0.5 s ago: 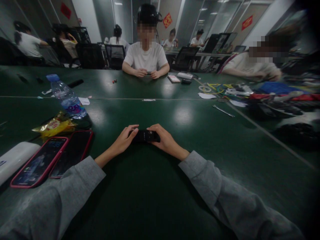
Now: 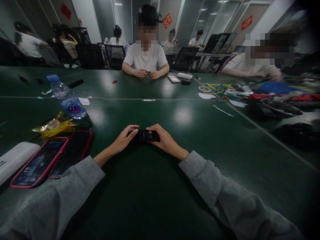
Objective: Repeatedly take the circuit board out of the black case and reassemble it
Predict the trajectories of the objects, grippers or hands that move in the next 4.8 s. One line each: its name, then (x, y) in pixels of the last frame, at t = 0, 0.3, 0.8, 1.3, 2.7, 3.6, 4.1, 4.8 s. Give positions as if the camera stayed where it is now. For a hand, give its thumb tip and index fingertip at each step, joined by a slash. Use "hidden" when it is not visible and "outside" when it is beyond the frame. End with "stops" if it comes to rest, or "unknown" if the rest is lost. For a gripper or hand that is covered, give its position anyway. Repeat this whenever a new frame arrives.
black plastic case: (146, 136) (146, 136) (146, 135) (146, 134) (160, 118) (158, 123) (158, 123) (152, 125)
left hand: (137, 129)/(139, 127) (137, 129)/(139, 127) (137, 129)/(139, 128) (136, 128)/(139, 128) (139, 138)/(137, 123) stops
right hand: (150, 142)/(148, 130) (150, 142)/(148, 130) (150, 141)/(148, 129) (150, 140)/(148, 127) (161, 124)/(167, 116) (159, 128)/(163, 119) (159, 128)/(163, 119) (155, 131)/(158, 118)

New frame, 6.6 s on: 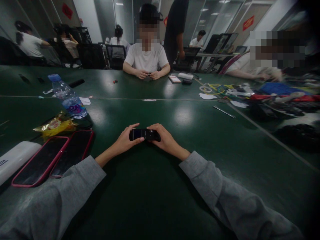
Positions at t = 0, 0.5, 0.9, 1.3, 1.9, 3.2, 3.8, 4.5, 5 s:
black plastic case: (145, 135) (145, 135) (144, 135) (145, 134) (145, 131) (159, 122) (158, 122) (157, 122) (149, 124)
left hand: (142, 138)/(139, 124) (140, 134)/(139, 125) (141, 138)/(139, 126) (142, 140)/(140, 127) (140, 136)/(138, 121) (135, 133)/(134, 122) stops
right hand: (151, 140)/(148, 129) (151, 140)/(148, 130) (151, 140)/(148, 129) (151, 140)/(149, 127) (150, 139)/(150, 123) (160, 127)/(164, 119) (161, 128)/(163, 119) (160, 128)/(163, 118) (155, 132)/(158, 118)

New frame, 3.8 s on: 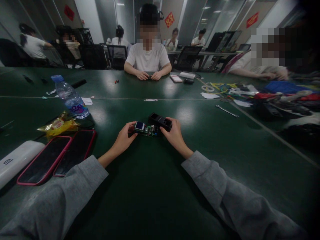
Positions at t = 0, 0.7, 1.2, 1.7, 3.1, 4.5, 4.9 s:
black plastic case: (160, 122) (159, 122) (151, 123) (148, 127) (147, 136) (149, 129) (165, 114)
left hand: (137, 134)/(137, 123) (137, 133)/(137, 123) (138, 134)/(137, 124) (140, 135)/(136, 121) (137, 127)/(139, 123) (141, 138)/(134, 119) (139, 136)/(136, 120)
right hand: (163, 127)/(165, 118) (162, 128)/(165, 118) (157, 132)/(160, 118) (154, 135)/(154, 122) (153, 141)/(149, 130) (153, 136)/(154, 124) (166, 123)/(173, 114)

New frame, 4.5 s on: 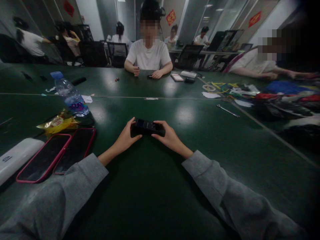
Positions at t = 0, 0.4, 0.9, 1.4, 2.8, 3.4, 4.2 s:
black plastic case: (150, 128) (166, 113) (162, 120) stops
left hand: (142, 136)/(135, 118) (139, 135)/(136, 119) (138, 134)/(137, 119) (139, 134)/(138, 120) (139, 134)/(140, 121) stops
right hand: (153, 135)/(154, 123) (167, 122)/(174, 112) (164, 126)/(168, 117) stops

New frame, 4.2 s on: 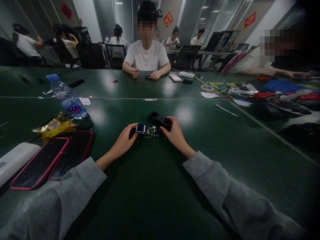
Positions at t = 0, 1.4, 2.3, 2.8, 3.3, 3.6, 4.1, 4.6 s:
black plastic case: (160, 121) (149, 127) (148, 134) (148, 137) (148, 138) (147, 136) (148, 131) (150, 129)
left hand: (137, 134)/(140, 125) (136, 133)/(138, 125) (143, 142)/(137, 122) (139, 130)/(141, 129) (139, 131)/(141, 131) (139, 131)/(140, 126) (142, 139)/(137, 121) (139, 138)/(136, 122)
right hand: (163, 128)/(166, 118) (156, 135)/(157, 121) (154, 140)/(152, 128) (153, 143)/(152, 132) (153, 144)/(151, 133) (153, 142)/(151, 130) (153, 139)/(152, 125) (154, 137)/(155, 123)

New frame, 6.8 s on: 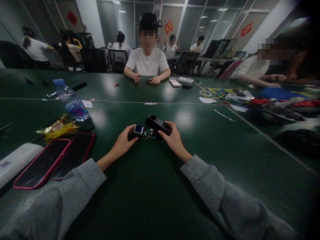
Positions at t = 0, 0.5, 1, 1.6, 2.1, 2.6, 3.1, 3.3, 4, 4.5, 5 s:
black plastic case: (158, 125) (157, 122) (149, 129) (146, 134) (145, 139) (146, 139) (146, 139) (145, 140) (147, 139) (146, 135) (146, 134)
left hand: (137, 138)/(137, 126) (137, 138)/(137, 126) (138, 139)/(136, 126) (141, 141)/(135, 123) (136, 131)/(136, 125) (140, 132)/(141, 128) (141, 132)/(142, 129) (140, 132)/(142, 130) (139, 128)/(141, 132) (140, 134)/(138, 124) (141, 135)/(139, 124)
right hand: (160, 131)/(164, 122) (160, 131)/(166, 120) (154, 137)/(156, 124) (151, 142)/(152, 129) (153, 145)/(149, 135) (154, 145)/(149, 135) (154, 145)/(149, 135) (154, 144)/(149, 135) (152, 144)/(150, 134) (152, 143)/(151, 130) (151, 143)/(151, 130)

